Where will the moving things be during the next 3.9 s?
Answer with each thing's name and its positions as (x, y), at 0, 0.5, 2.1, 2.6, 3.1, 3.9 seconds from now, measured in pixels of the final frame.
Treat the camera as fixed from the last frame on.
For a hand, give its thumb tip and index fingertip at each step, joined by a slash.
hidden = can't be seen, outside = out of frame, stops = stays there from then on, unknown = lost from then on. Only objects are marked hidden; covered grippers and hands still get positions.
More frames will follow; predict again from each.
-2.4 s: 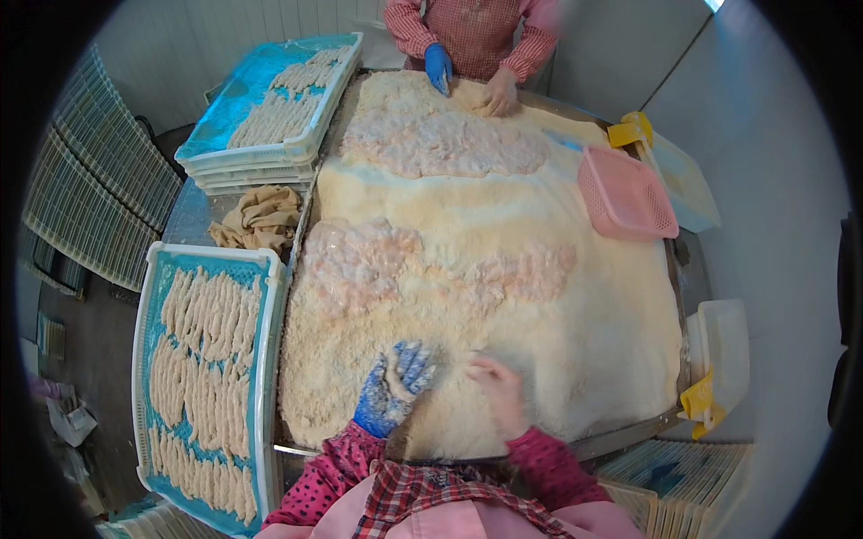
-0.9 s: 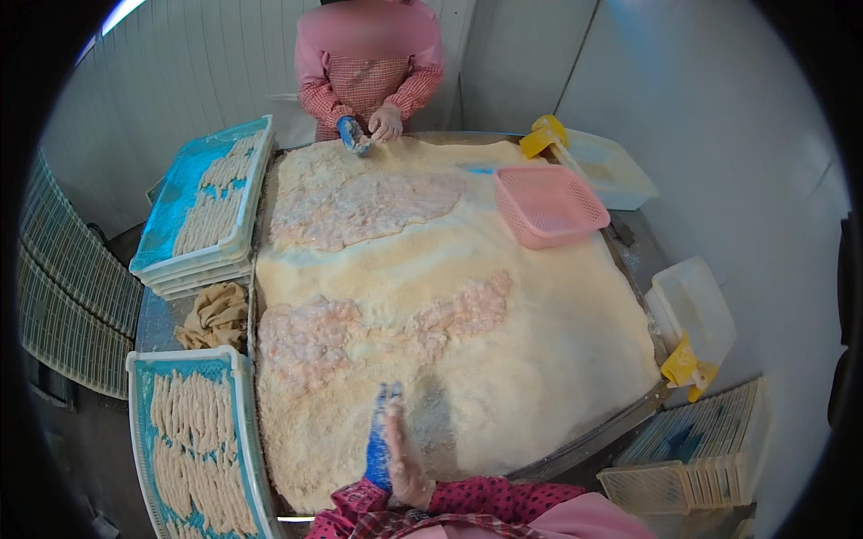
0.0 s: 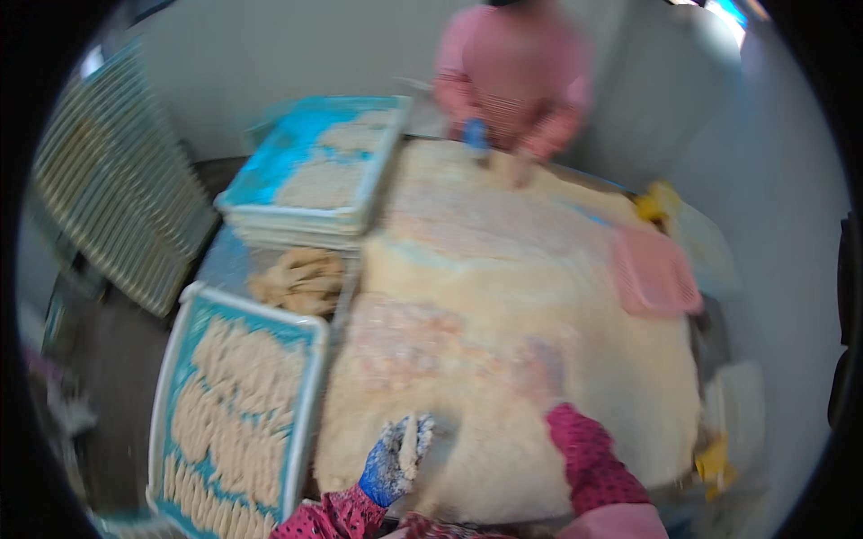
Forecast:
breaded chicken strip: (409, 449) (208, 328) hidden hidden hidden hidden
breaded chicken strip: hidden hidden hidden (435, 443) (312, 406) (191, 343)
left hand: (381, 417)/(410, 410) (191, 311)/(198, 311) (430, 461)/(451, 452) (420, 461)/(419, 446) (469, 476)/(466, 445) (180, 329)/(185, 324)
right hand: (517, 364)/(523, 354) (538, 361)/(546, 358) (557, 425)/(558, 416) (534, 384)/(536, 378) (478, 441)/(485, 414) (515, 445)/(521, 425)

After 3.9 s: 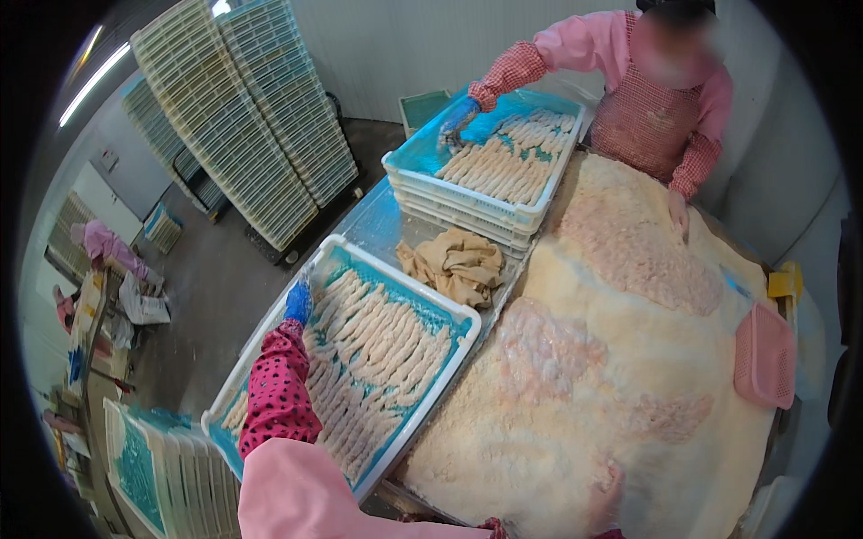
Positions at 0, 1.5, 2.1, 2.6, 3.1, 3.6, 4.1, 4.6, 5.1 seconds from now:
breaded chicken strip: hidden (574, 482) (508, 410) (274, 331) hidden hidden hidden hidden hidden
left hand: (301, 273)/(307, 270) (581, 467)/(588, 464) (483, 397)/(507, 382) (262, 322)/(272, 315) (255, 372)/(246, 356) (285, 336)/(286, 318) (154, 445)/(139, 448) (175, 487)/(161, 485) (186, 513)/(168, 510)
right hand: (596, 483)/(610, 465) (580, 475)/(598, 448) (662, 433)/(660, 430) (666, 438)/(670, 432) (659, 454)/(662, 449) (684, 445)/(689, 440) (621, 490)/(623, 482) (423, 409)/(423, 397) (342, 346)/(341, 340)

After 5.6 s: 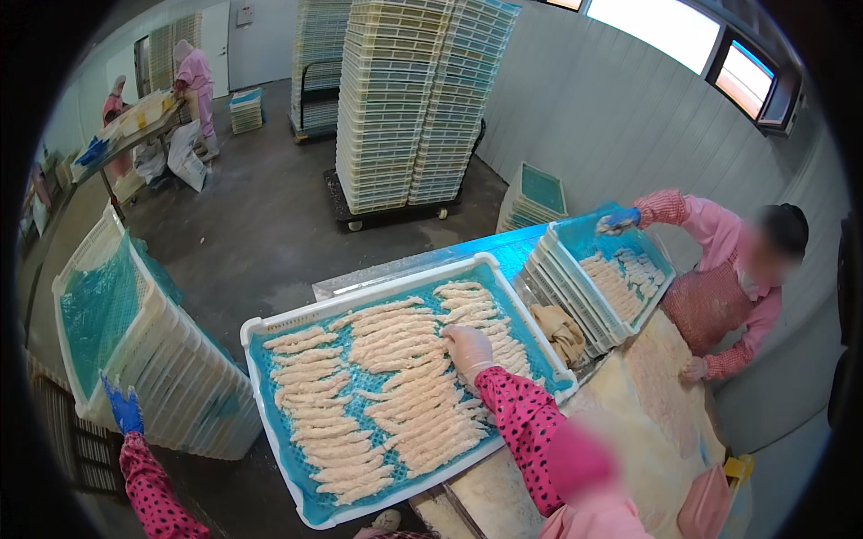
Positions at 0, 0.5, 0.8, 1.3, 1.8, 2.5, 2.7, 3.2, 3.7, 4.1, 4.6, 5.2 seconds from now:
white perforated plastic tray: (100, 314) (100, 314) (93, 310) (94, 309) (86, 303) (144, 342) (166, 348) (234, 325) (273, 317) (273, 320) (413, 355) (405, 379)
blue plastic liner sheet: (98, 317) (98, 317) (92, 311) (94, 312) (83, 304) (130, 360) (152, 365) (217, 334) (253, 319) (255, 323) (395, 356) (385, 381)
left hand: (123, 389)/(100, 370) (123, 389)/(98, 372) (90, 369)/(80, 379) (103, 333)/(97, 345) (87, 322)/(87, 321) (153, 478)/(139, 475) (178, 486)/(168, 481) (201, 482)/(190, 473) (177, 456)/(187, 443) (207, 475)/(192, 454) (217, 400)/(220, 398) (246, 389)/(233, 359)
right hand: (446, 339)/(444, 332) (442, 337)/(440, 330) (430, 352)/(426, 344) (381, 414)/(369, 403) (479, 402)/(472, 391) (462, 368)/(458, 365) (466, 355)/(461, 351) (462, 356)/(455, 354) (456, 348)/(448, 339) (461, 343)/(458, 328) (469, 444)/(492, 409) (491, 441)/(510, 418)

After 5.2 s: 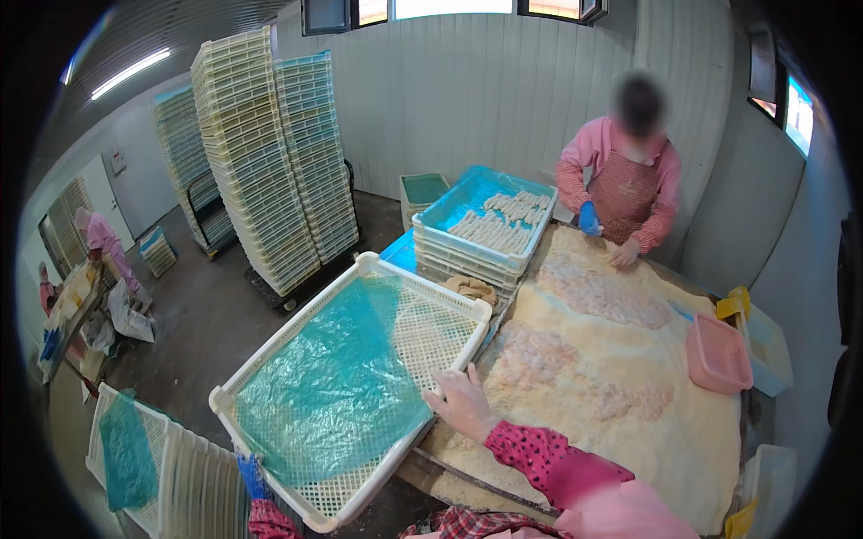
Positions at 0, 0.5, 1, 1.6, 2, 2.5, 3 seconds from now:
blue plastic liner sheet: (330, 388) (370, 371) (445, 389) (455, 240) (359, 153) (313, 308) (339, 363)
left hand: (256, 455)/(237, 438) (314, 404)/(324, 381) (366, 330)/(371, 306) (381, 375)/(378, 327) (149, 234)/(152, 217) (246, 440)/(245, 433) (317, 492)/(318, 487)
right hand: (426, 395)/(437, 372) (365, 418)/(337, 410) (509, 244)/(479, 236) (458, 39)/(434, 33) (549, 33)/(536, 16) (451, 291)/(442, 289) (469, 314)/(463, 317)

